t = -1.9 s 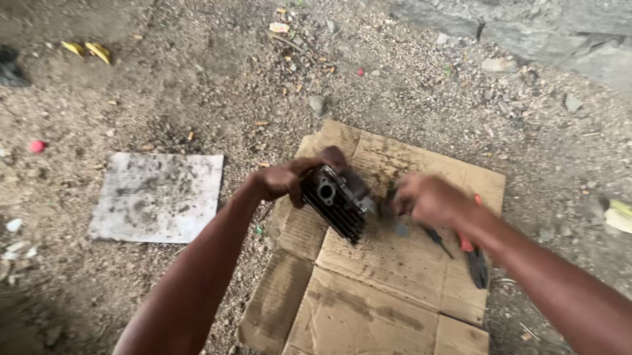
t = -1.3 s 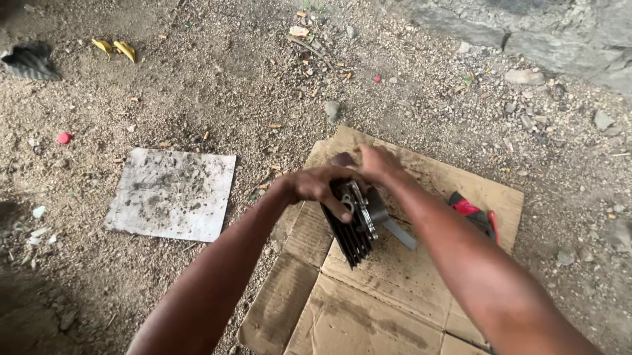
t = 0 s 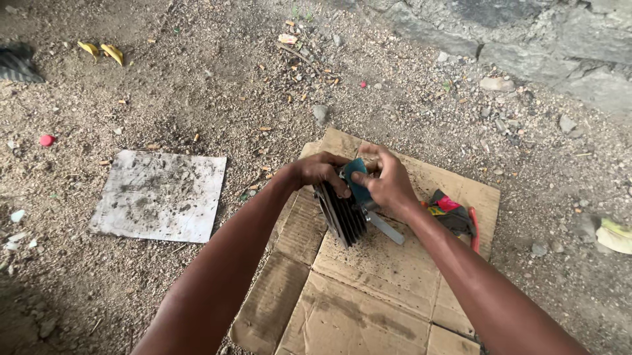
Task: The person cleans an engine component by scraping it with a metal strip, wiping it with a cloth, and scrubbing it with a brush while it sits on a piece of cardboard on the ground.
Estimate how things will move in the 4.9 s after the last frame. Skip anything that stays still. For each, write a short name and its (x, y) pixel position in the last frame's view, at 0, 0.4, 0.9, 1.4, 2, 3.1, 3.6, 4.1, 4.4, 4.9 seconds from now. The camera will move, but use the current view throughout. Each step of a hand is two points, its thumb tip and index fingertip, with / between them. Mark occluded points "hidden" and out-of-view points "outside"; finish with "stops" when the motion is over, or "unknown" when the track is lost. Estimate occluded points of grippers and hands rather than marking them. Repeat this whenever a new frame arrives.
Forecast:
blue-backed brown sandpaper piece: (357, 180) (353, 167) (357, 149) (358, 156) (355, 149) (363, 173) (363, 162) (360, 152) stops
left hand: (338, 196)/(356, 172) (338, 186)/(350, 173) (344, 167)/(344, 168) (337, 144)/(338, 158) (340, 141)/(335, 152) (339, 143)/(338, 159) (340, 143)/(336, 156) (340, 146)/(338, 164) (339, 146)/(338, 166) (339, 145)/(337, 156)
right hand: (356, 177)/(362, 153) (348, 159)/(353, 159) (348, 153)/(352, 158) (351, 155)/(356, 163) (349, 151)/(357, 162) (355, 174)/(364, 178) (353, 162)/(361, 165) (352, 152)/(362, 160) stops

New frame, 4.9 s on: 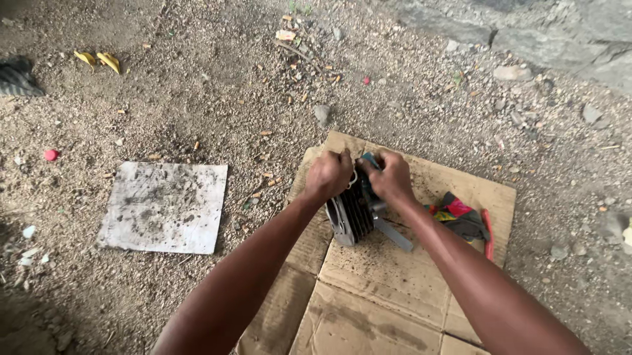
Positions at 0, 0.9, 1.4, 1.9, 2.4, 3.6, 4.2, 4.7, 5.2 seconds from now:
blue-backed brown sandpaper piece: (369, 162) (364, 160) (373, 192) (377, 188) (376, 196) (358, 155) (364, 172) (355, 163) hidden
left hand: (345, 151)/(343, 163) (347, 152)/(342, 161) (342, 149)/(343, 172) (345, 151)/(344, 173) (345, 153)/(345, 169) (341, 162)/(330, 144) (340, 159)/(335, 149) (342, 159)/(339, 157) (343, 159)/(335, 155)
right hand: (362, 160)/(369, 168) (356, 156)/(363, 161) (371, 202)/(383, 186) (367, 184)/(380, 190) (369, 207)/(379, 203) (361, 157)/(361, 159) (367, 173)/(369, 172) (369, 165)/(357, 150) (376, 177)/(359, 157)

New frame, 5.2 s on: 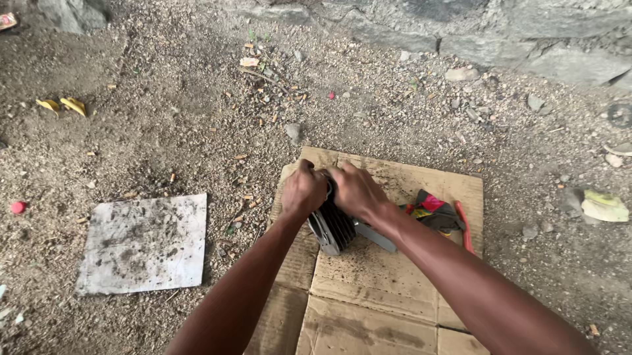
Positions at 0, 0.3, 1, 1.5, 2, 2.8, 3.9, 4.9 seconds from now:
black finned engine cylinder: (332, 220) (331, 224) (333, 222) (335, 222) (333, 221) (306, 228) (314, 237) (317, 241)
blue-backed brown sandpaper piece: hidden hidden hidden hidden hidden (312, 168) (334, 200) (322, 216)
left hand: (316, 171)/(309, 168) (316, 172)/(304, 163) (310, 175)/(308, 165) (310, 179)/(308, 163) (311, 177)/(309, 169) (269, 194)/(285, 187) (311, 184)/(308, 196) (313, 204)/(309, 190)
right hand: (350, 184)/(331, 167) (345, 182)/(325, 162) (345, 183)/(326, 167) (351, 194)/(334, 178) (347, 182)/(325, 165) (330, 166)/(308, 165) (336, 197)/(326, 199) (330, 204)/(334, 212)

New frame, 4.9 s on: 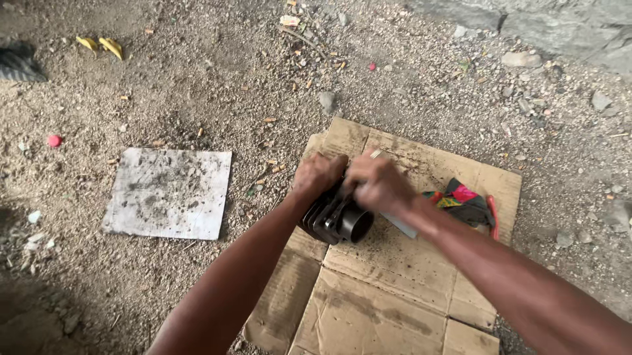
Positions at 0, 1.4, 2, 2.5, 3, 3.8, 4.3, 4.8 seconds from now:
blue-backed brown sandpaper piece: (347, 189) (357, 182) (354, 181) (360, 177) (361, 179) (365, 186) (371, 182) (370, 174)
left hand: (336, 176)/(335, 162) (338, 166)/(335, 162) stops
right hand: (356, 178)/(360, 187) (378, 170)/(370, 182) (374, 171)/(359, 175) (375, 172)/(366, 178) (385, 174)/(369, 172) (384, 182)/(371, 177) (377, 178)/(365, 177) (364, 168)/(365, 170)

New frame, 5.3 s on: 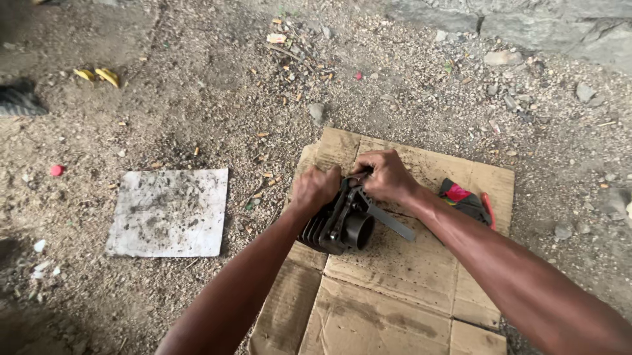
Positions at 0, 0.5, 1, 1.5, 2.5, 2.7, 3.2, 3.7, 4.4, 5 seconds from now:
blue-backed brown sandpaper piece: (359, 176) (355, 183) (355, 183) (356, 183) (349, 188) (354, 183) (352, 186) (349, 185) (351, 183) (361, 175)

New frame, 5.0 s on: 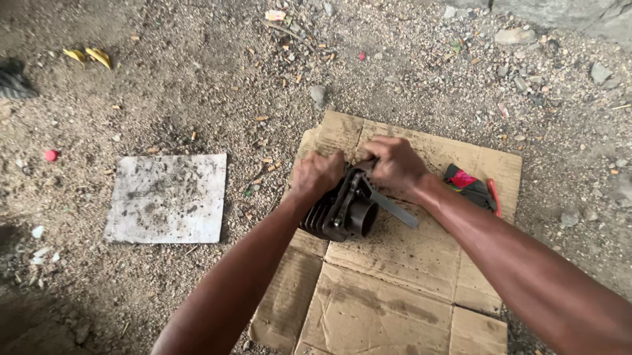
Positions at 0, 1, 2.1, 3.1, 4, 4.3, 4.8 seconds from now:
left hand: (334, 159)/(330, 160) (334, 158)/(332, 160) (332, 159)/(331, 157) (337, 160)/(333, 156) (341, 169)/(335, 164) (340, 161)/(335, 163) (355, 182)/(351, 175)
right hand: (362, 154)/(365, 162) (369, 155)/(363, 158) (378, 155)/(376, 160) (376, 164)/(362, 159) (374, 187)/(357, 196) (377, 185)/(358, 189) (380, 187)/(368, 192)

